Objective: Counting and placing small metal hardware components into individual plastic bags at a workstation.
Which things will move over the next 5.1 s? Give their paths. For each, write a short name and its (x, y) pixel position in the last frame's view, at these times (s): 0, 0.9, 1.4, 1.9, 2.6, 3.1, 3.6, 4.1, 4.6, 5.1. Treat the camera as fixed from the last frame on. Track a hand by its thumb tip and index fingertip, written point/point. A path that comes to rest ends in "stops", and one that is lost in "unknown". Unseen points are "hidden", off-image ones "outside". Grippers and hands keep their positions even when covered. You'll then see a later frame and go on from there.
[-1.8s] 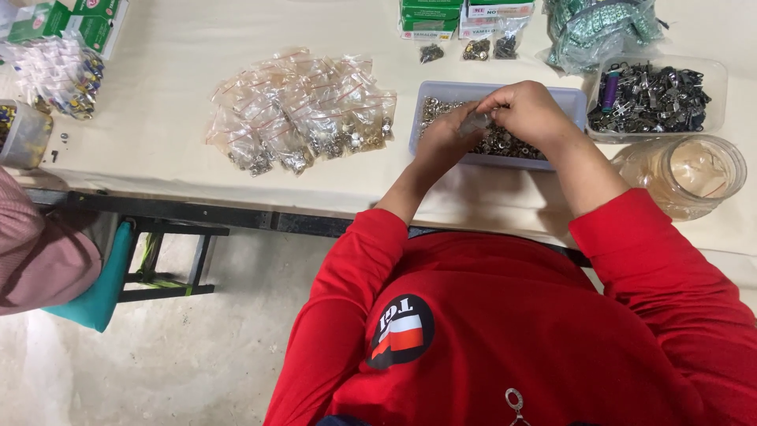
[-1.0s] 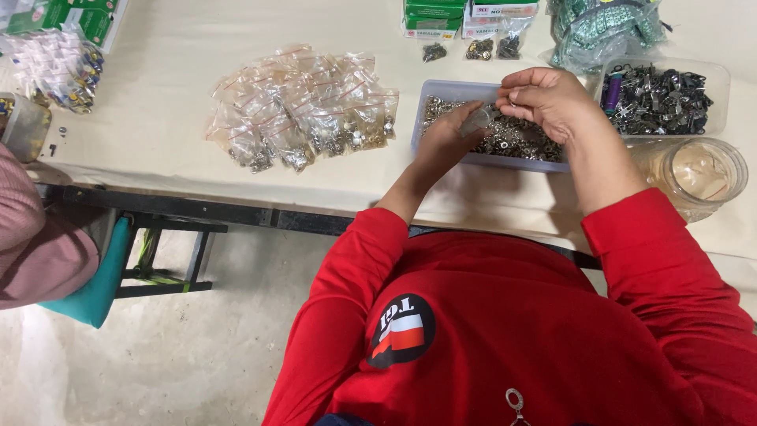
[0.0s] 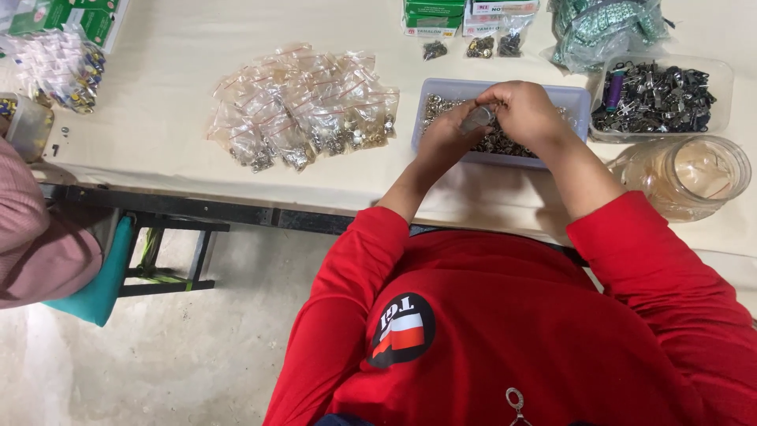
pinch of silver metal fasteners: hidden hidden (502, 106) (504, 107) (490, 105) (487, 110) hidden hidden hidden hidden
pinch of silver metal fasteners: hidden hidden hidden hidden hidden hidden hidden (516, 111) (488, 111) (494, 105)
right hand: (500, 107)/(479, 101) (505, 146)/(493, 136) (505, 110)/(501, 105) (498, 99)/(497, 95) (490, 107)/(484, 100) (488, 110)/(482, 101) (508, 151)/(491, 140) (510, 115)/(512, 108) (486, 105)/(487, 100) (490, 101)/(492, 95)

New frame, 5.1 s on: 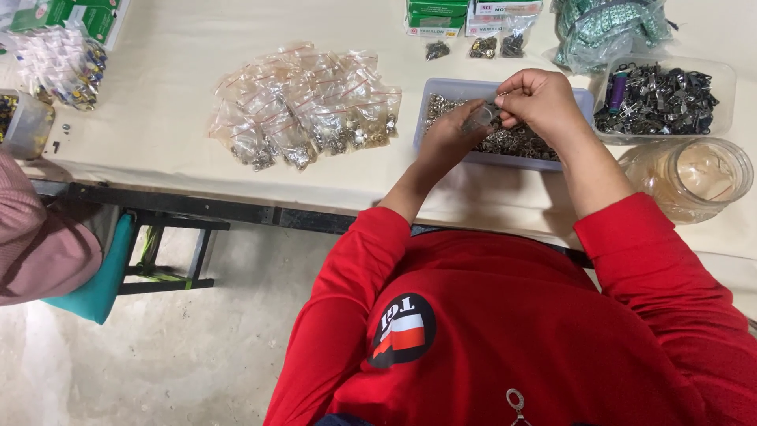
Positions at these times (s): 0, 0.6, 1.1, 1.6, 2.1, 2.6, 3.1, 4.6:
pinch of silver metal fasteners: hidden hidden hidden hidden (527, 112) (497, 106) (492, 109) hidden
right hand: (495, 101)/(497, 96) (492, 112)/(485, 108) (506, 107)/(500, 104) (505, 151)/(494, 144) (526, 116)/(529, 103) (494, 106)/(497, 99) (496, 109)/(489, 103) (502, 113)/(495, 106)

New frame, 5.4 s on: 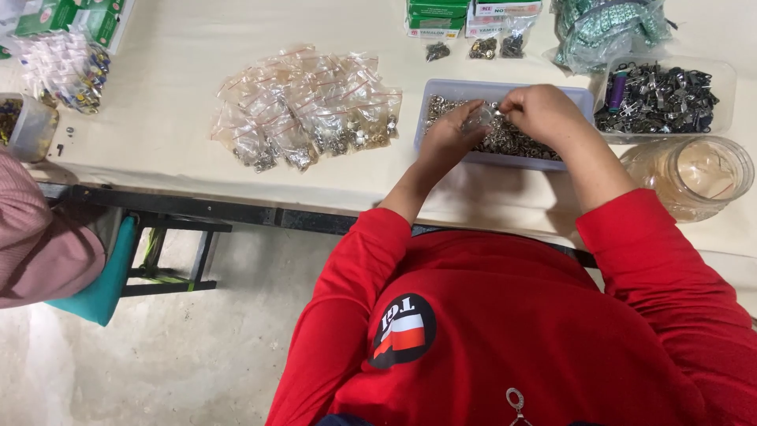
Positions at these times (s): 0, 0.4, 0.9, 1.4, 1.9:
small clear plastic bag: (478, 120) (478, 120) (479, 120) (479, 120) (465, 103)
pinch of silver metal fasteners: hidden (507, 127) (500, 108) (490, 104) hidden
left hand: (487, 128)/(483, 100) (486, 130)/(481, 99) (487, 131)/(482, 103) (484, 132)/(491, 106) (474, 106)/(472, 82)
right hand: (507, 114)/(499, 111) (514, 136)/(507, 130) (500, 113)/(497, 107) (494, 109)/(489, 106) (507, 113)/(505, 97)

